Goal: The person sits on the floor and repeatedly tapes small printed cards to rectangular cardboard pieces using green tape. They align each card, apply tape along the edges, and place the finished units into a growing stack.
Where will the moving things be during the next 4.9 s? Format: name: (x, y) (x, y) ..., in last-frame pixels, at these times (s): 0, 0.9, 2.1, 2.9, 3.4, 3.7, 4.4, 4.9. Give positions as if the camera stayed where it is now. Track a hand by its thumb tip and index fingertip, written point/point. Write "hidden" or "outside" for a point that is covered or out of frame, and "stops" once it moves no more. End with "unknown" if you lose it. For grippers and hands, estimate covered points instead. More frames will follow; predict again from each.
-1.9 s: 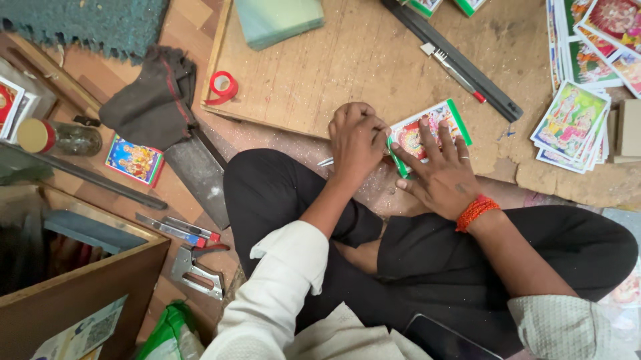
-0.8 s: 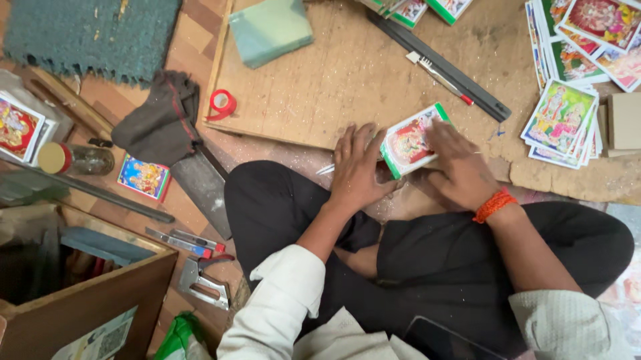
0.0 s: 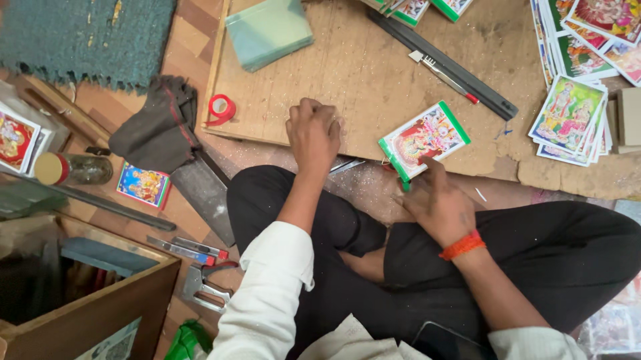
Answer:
red deity card with green taped edges: (424, 141) (424, 140) (424, 141) outside stops
green tape roll: (406, 185) (429, 188) (456, 171) (481, 159) stops
rectangular cardboard piece: (631, 117) (631, 117) (631, 117) (631, 117) outside (580, 118) (393, 133) (395, 132)
green and yellow deity print: (567, 113) (567, 113) (567, 113) (567, 113) (567, 113) (567, 113) (567, 113) (554, 115)
left hand: (337, 124)/(333, 111) (342, 130)/(347, 122) (379, 165)/(377, 134) (416, 6)/outside (282, 132)/(276, 114) (289, 120)/(280, 108) (355, 163)/(356, 137) (367, 157)/(361, 132)
right hand: (405, 198)/(429, 159) (417, 192)/(418, 155) (458, 171)/(457, 152) (478, 155)/(476, 148) (598, 131)/outside unknown

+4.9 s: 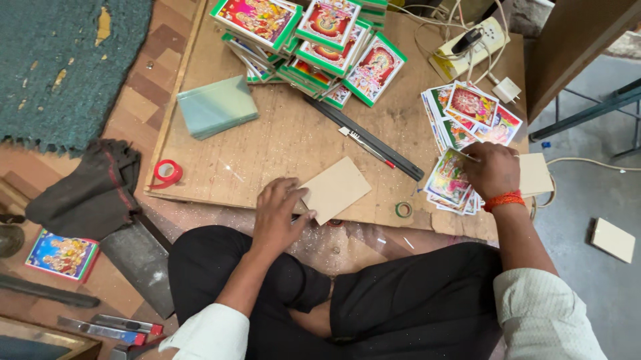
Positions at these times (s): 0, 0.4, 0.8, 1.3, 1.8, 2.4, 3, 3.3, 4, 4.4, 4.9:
green tape roll: (403, 210) (403, 210) (403, 210) (403, 210) (403, 210) (403, 210) (403, 210) (403, 210) (353, 233) (345, 231) (339, 237)
green and yellow deity print: (453, 174) (498, 133) (461, 142) (338, 190) stops
left hand: (311, 214)/(304, 191) (303, 204)/(297, 186) (301, 202)/(296, 185) (314, 202)/(303, 179) (317, 206)/(305, 187) (316, 206)/(304, 188) (318, 205)/(305, 187) (314, 198)/(300, 179) (349, 251)/(347, 237) (340, 245)/(341, 233) (333, 236)/(332, 232)
right hand: (463, 161)/(464, 154) (515, 145)/(524, 145) (479, 157)/(486, 154) (360, 178)/(363, 162) (358, 180)/(359, 162) (377, 184)/(377, 173) (374, 184)/(377, 176) (410, 173)/(411, 165) (361, 233)/(359, 220) (350, 235)/(356, 224) (345, 241)/(352, 236)

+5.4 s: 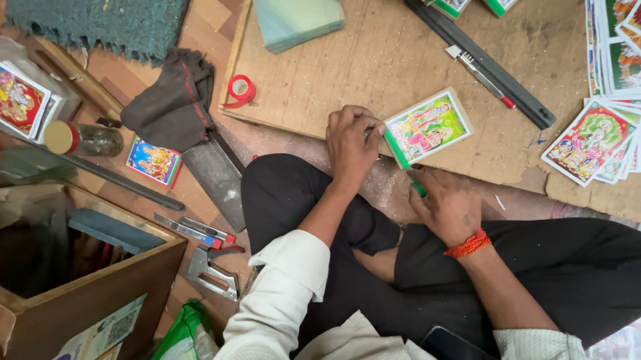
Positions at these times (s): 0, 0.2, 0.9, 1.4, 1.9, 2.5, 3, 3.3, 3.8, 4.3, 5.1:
green tape roll: (418, 187) (416, 188) (413, 188) (412, 187) (411, 187) (419, 183) (415, 184) (415, 185) (420, 179) (394, 189) (461, 175)
rectangular cardboard piece: (427, 128) (427, 128) (426, 127) (426, 127) (424, 128) (425, 129) (424, 127) (424, 127) (423, 128) (425, 134) (449, 140)
green and yellow deity print: (427, 128) (427, 128) (426, 127) (426, 127) (424, 128) (425, 129) (424, 127) (424, 127) (423, 128) (425, 134) (449, 140)
left hand: (383, 128)/(379, 126) (381, 129)/(378, 127) (381, 129)/(378, 125) (403, 165)/(381, 121) (375, 111)/(373, 105) (373, 104)/(375, 103) (388, 177)/(392, 170) (390, 175)/(394, 169) (378, 169)/(385, 161) (429, 117)/(451, 100) (421, 168)/(421, 155)
right hand: (413, 189)/(411, 174) (412, 188)/(409, 172) (408, 189)/(406, 173) (409, 191)/(405, 173) (408, 191)/(406, 171) (411, 189)/(418, 158) (413, 185)/(420, 151) (415, 186)/(419, 151) (427, 179)/(423, 153) (400, 189)/(390, 180) (468, 177)/(469, 165)

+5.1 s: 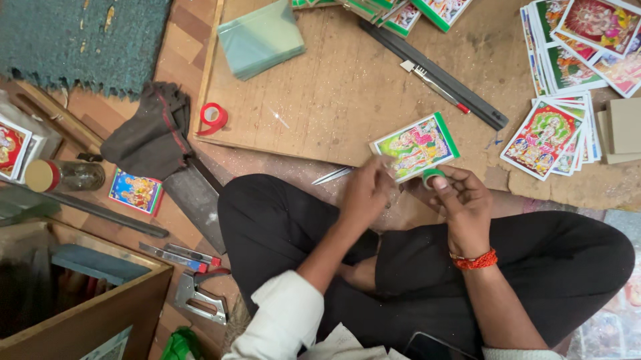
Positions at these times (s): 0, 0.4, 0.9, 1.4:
green tape roll: (433, 179) (418, 186) (408, 207) (402, 204)
left hand: (394, 176)/(394, 163) (405, 193)/(407, 184) (369, 153)/(367, 151) (373, 146)/(367, 146)
right hand: (438, 180)/(439, 169) (420, 193)/(427, 182) (401, 208)/(405, 202) (397, 210)/(397, 193)

